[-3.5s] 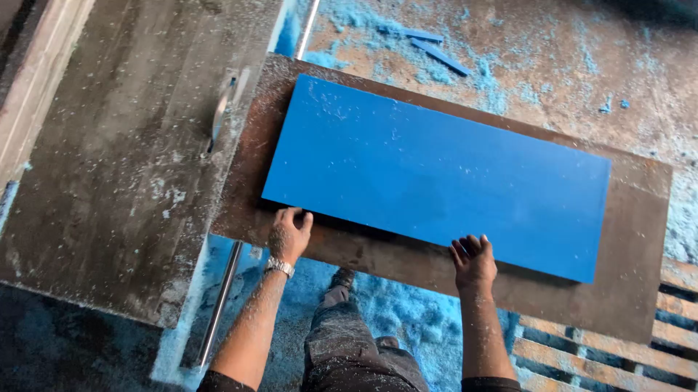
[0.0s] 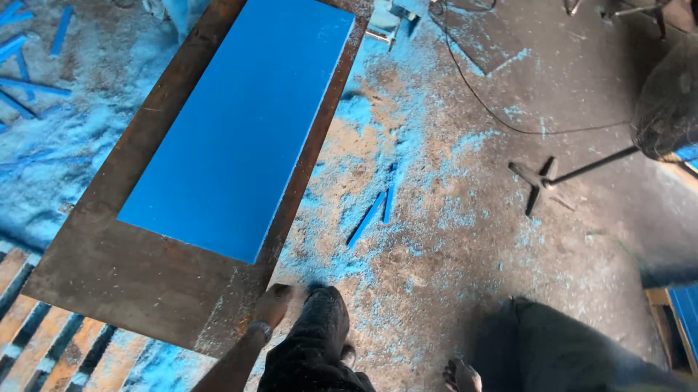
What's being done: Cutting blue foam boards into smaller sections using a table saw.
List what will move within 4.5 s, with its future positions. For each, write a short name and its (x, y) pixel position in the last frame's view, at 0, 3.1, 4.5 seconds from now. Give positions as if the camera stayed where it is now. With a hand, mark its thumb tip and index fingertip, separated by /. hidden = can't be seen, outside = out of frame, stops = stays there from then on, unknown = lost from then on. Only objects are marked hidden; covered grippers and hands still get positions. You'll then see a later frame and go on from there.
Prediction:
large blue foam board: (242, 122) (279, 38) (292, 29)
rusty metal sliding saw table: (202, 163) outside outside
left hand: (294, 289)/(288, 291) (275, 150)/(264, 163) (264, 153)/(257, 167)
right hand: (446, 350)/(442, 355) outside outside/(382, 4)

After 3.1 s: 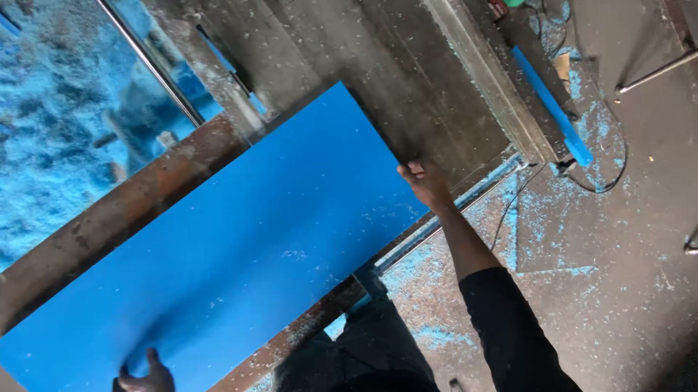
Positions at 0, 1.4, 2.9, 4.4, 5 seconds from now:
large blue foam board: (224, 256) (261, 240) (265, 201) (259, 154) (265, 142)
left hand: (150, 346)/(116, 365) (134, 341)/(114, 353) (126, 296)/(99, 314) (234, 273)/(194, 229) (231, 260)/(184, 224)
right hand: (398, 167)/(413, 172) (433, 213)/(432, 238) (448, 168)/(443, 185) (391, 189)/(395, 141) (390, 178)/(392, 128)

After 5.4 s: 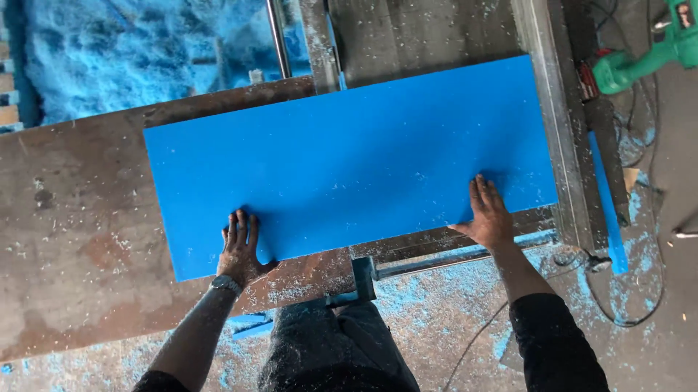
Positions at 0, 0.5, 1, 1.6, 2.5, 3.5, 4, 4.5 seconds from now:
large blue foam board: (354, 169) (346, 166) (338, 165) (347, 160) (344, 151) (348, 151) (338, 152) (341, 136)
rusty metal sliding saw table: (125, 223) (125, 223) (169, 213) (133, 214) (130, 207) (151, 204) (177, 205) (195, 194)
left hand: (278, 261)/(250, 216) (276, 260)/(248, 216) (274, 256)/(248, 210) (273, 252)/(244, 210) (273, 246)/(243, 204) (277, 246)/(249, 202) (274, 245)/(246, 199) (276, 239)/(245, 191)
right hand: (450, 229)/(470, 182) (449, 226)/(471, 177) (449, 225)/(474, 178) (448, 219)/(468, 172) (447, 210)/(469, 163) (454, 211)/(474, 163) (451, 209)/(475, 162) (451, 199)/(474, 151)

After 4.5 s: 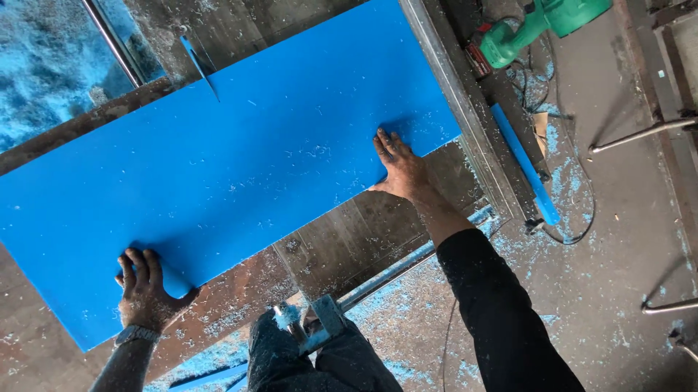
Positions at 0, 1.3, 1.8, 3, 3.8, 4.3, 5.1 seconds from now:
large blue foam board: (234, 161) (230, 152) (225, 136) (208, 109) (20, 126) outside (24, 99)
rusty metal sliding saw table: (87, 272) (39, 285) (103, 245) (23, 254) (21, 245) outside outside
left hand: (199, 289)/(146, 250) (197, 282)/(140, 246) (188, 271)/(128, 231) (180, 250)/(114, 210) (116, 217)/(42, 178) (115, 205)/(39, 167) (9, 130)/outside
right hand: (372, 190)/(376, 137) (367, 173)/(366, 117) (361, 161)/(362, 105) (348, 132)/(343, 70) (318, 19)/(327, 6) (348, 205)/(349, 184) (215, 278)/(224, 287)

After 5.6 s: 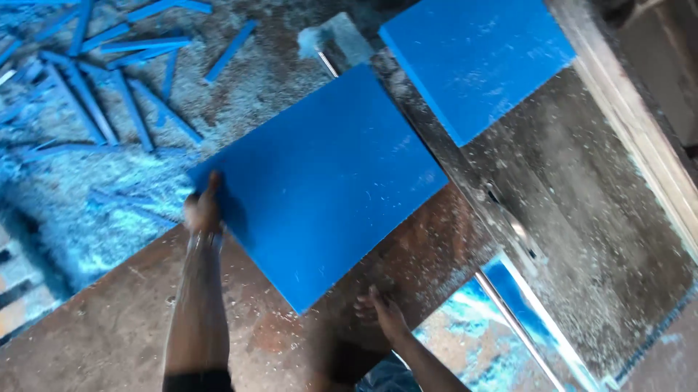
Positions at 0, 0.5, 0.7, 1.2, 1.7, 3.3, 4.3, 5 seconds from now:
large blue foam board: (322, 183) (366, 285) (381, 283) (499, 309) (580, 382) (673, 305) stops
smaller blue foam board section: (478, 57) (478, 57) (478, 57) (478, 57) (478, 57) (478, 57) (512, 107) (205, 280)
rusty metal sliding saw table: (218, 299) (218, 299) (218, 299) (218, 299) (218, 299) (284, 281) (232, 312) (232, 312)
left hand: (216, 178)/(217, 186) (247, 342)/(273, 347) (269, 327)/(287, 324) (338, 310)/(346, 304) (453, 333)/(471, 325) (370, 264)/(380, 260) (402, 145)/(381, 145) (145, 341)/(131, 348)
right hand: (373, 291)/(363, 304) (438, 296)/(430, 315) (449, 309)/(449, 323) (569, 391)/outside outside (497, 335)/(489, 334) (437, 354)/(432, 353) (457, 344)/(453, 350)

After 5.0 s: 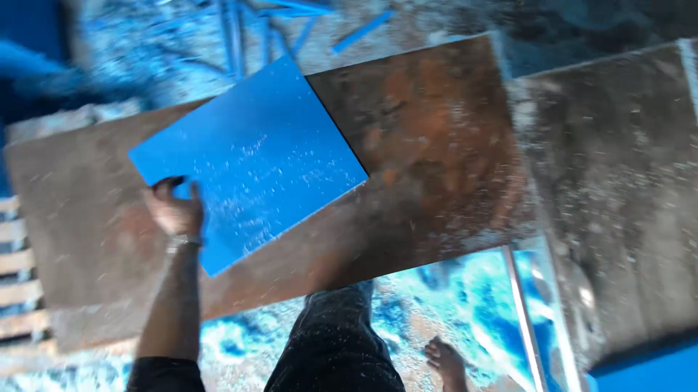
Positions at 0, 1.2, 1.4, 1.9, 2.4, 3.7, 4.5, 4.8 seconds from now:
large blue foam board: (654, 372) (654, 372) (654, 372) (654, 372) (654, 372) (669, 371) (652, 345) (666, 342)
smaller blue foam board section: (249, 166) (218, 165) (207, 154) (134, 144) (134, 144) hidden hidden hidden
left hand: (190, 183)/(179, 182) outside/(21, 196) (51, 225)/(68, 204) (121, 250)/(133, 222) (373, 372)/(382, 356) outside outside outside/(539, 391)
right hand: (436, 338)/(430, 344) (310, 196)/(322, 190) (294, 203)/(308, 196) (287, 270)/(291, 257) outside outside outside outside

